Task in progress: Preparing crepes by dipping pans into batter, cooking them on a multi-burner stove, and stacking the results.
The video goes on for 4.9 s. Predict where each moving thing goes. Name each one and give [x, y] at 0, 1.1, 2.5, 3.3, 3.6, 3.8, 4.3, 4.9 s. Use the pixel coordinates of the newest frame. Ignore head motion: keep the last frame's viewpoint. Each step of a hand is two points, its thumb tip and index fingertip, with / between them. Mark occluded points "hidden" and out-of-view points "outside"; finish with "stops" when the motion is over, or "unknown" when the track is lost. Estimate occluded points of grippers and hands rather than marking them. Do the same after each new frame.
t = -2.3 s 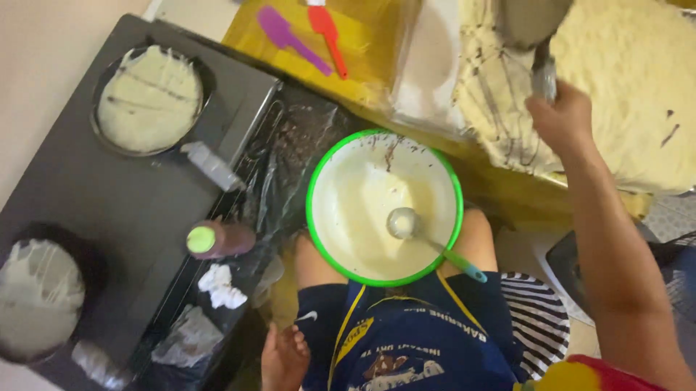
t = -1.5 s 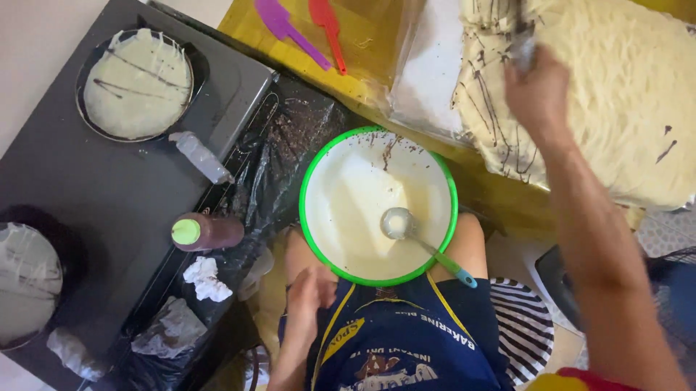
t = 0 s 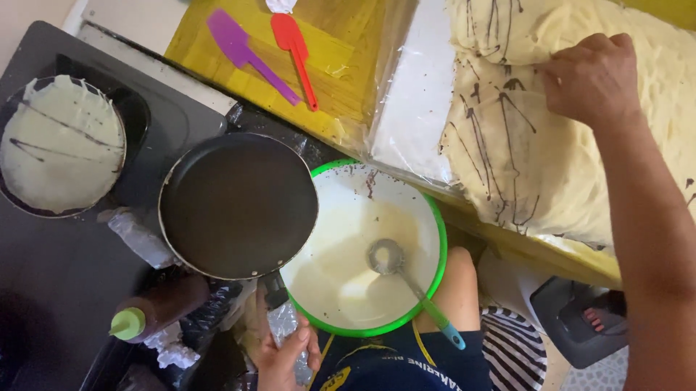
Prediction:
black frying pan with wrapped handle: [239, 206] [218, 219] [308, 273] [165, 289] outside outside [287, 200] [301, 198]
chocolate squeeze bottle with green cap: [161, 307] [161, 307] [337, 245] [304, 271] [154, 308] [154, 306] stops
metal ladle with green handle: [411, 285] [411, 285] [411, 285] [411, 285] [411, 285] [411, 285] [411, 239] [413, 265]
white batter bowl with green rim: [364, 248] [364, 248] [364, 248] [364, 248] [364, 248] [364, 248] [364, 248] [353, 233]
left hand: [306, 331]/[291, 307] [293, 348]/[294, 335] [317, 367]/[323, 369] outside outside outside [308, 295]/[290, 282] [313, 281]/[297, 274]
right hand: [551, 63]/[551, 60] [462, 82]/[479, 82] [347, 294]/[349, 244] [270, 311]/[291, 249] [149, 349]/[148, 291] [228, 318]/[227, 266] [445, 252]/[452, 253] [429, 286]/[433, 280]

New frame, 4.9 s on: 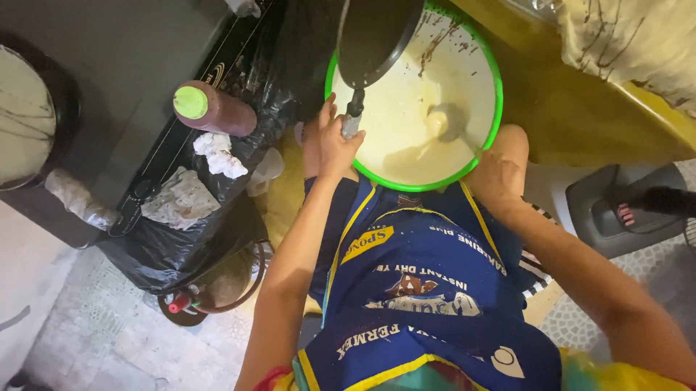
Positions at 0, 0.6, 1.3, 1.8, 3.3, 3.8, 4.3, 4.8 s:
black frying pan with wrapped handle: [377, 35] [362, 39] [362, 36] [347, 28] [376, 68] [413, 38] [432, 108] [451, 85]
metal ladle with green handle: [468, 142] [465, 89] [464, 103] [443, 146] [457, 53] [446, 100] [471, 106] [540, 60]
left hand: [366, 134]/[352, 125] [360, 140]/[344, 122] [349, 127]/[342, 117] [354, 125]/[336, 108] [367, 176]/[374, 181] [386, 155]/[388, 167] [391, 178]/[382, 189] [397, 202]/[396, 202]
right hand: [477, 168]/[481, 165] [492, 132]/[483, 110] [493, 144]/[483, 121] [465, 175]/[481, 169] [527, 134]/[541, 85] [529, 169]/[540, 126] [515, 167]/[526, 143] [560, 149]/[586, 111]

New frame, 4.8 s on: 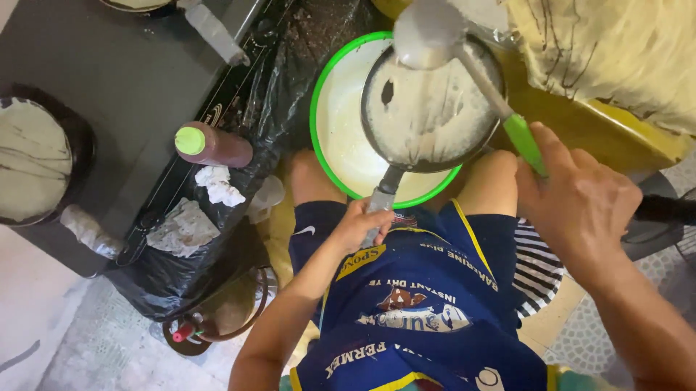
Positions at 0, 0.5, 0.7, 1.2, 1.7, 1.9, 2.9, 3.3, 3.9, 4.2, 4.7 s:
black frying pan with wrapped handle: [432, 104] [451, 97] [456, 102] [444, 112] [377, 109] [374, 106] [381, 107] [389, 107] [334, 66] outside outside
black frying pan with wrapped handle: [139, 3] [139, 3] [139, 3] [139, 3] [139, 3] [139, 3] [139, 3] [139, 3] outside outside [490, 53]
metal ladle with green handle: [482, 81] [470, 103] [479, 90] [486, 88] [445, 168] [438, 172] [435, 174] [450, 185] stops
crepe with chocolate stripes: [139, 2] [139, 2] [139, 2] [139, 2] [139, 2] [139, 2] [139, 2] [139, 2] outside outside [488, 53]
left hand: [390, 216]/[389, 216] [395, 216]/[393, 214] [393, 219]/[392, 218] [385, 219]/[383, 217] [344, 212]/[328, 214] [345, 206]/[326, 208] [357, 200]/[357, 206] [358, 212]/[362, 219] [323, 172]/[329, 188] [218, 44]/[238, 61] [160, 80]/[214, 60]
right hand: [532, 157]/[550, 121] [539, 171]/[552, 133] [542, 162]/[555, 127] [536, 160]/[552, 126] [466, 192]/[485, 189] [450, 194]/[471, 197] [467, 208]/[486, 208] unknown

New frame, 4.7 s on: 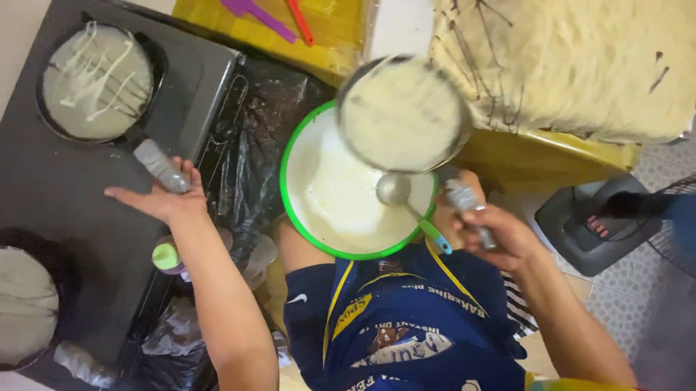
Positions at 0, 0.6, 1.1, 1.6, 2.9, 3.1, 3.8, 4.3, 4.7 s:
black frying pan with wrapped handle: [402, 114] [520, 45] [295, 62] [72, 210] [120, 174] stops
chocolate squeeze bottle with green cap: [179, 253] [179, 253] [179, 253] [193, 230] hidden hidden [192, 229] stops
metal ladle with green handle: [413, 212] [413, 212] [413, 212] [413, 212] [413, 212] [413, 212] [413, 212] [423, 203] [413, 197]
white batter bowl with green rim: [360, 179] [360, 179] [360, 179] [360, 179] [360, 179] [360, 179] [360, 179] [360, 179] [359, 154]
crepe with chocolate stripes: [401, 114] hidden hidden hidden outside outside outside hidden hidden
left hand: [107, 191]/[162, 154] [233, 213]/[279, 202] [301, 254]/[291, 251] [231, 224]/[189, 237] [494, 10]/[485, 2] [504, 1]/[495, 4] [507, 6]/outside [336, 174]/[303, 151] [309, 206]/[288, 190]
right hand: [468, 215]/[446, 205] [563, 124]/[588, 103] [378, 160]/[367, 166] [157, 206]/[182, 229] outside outside outside [449, 188]/[464, 183] [429, 217]/[445, 215]

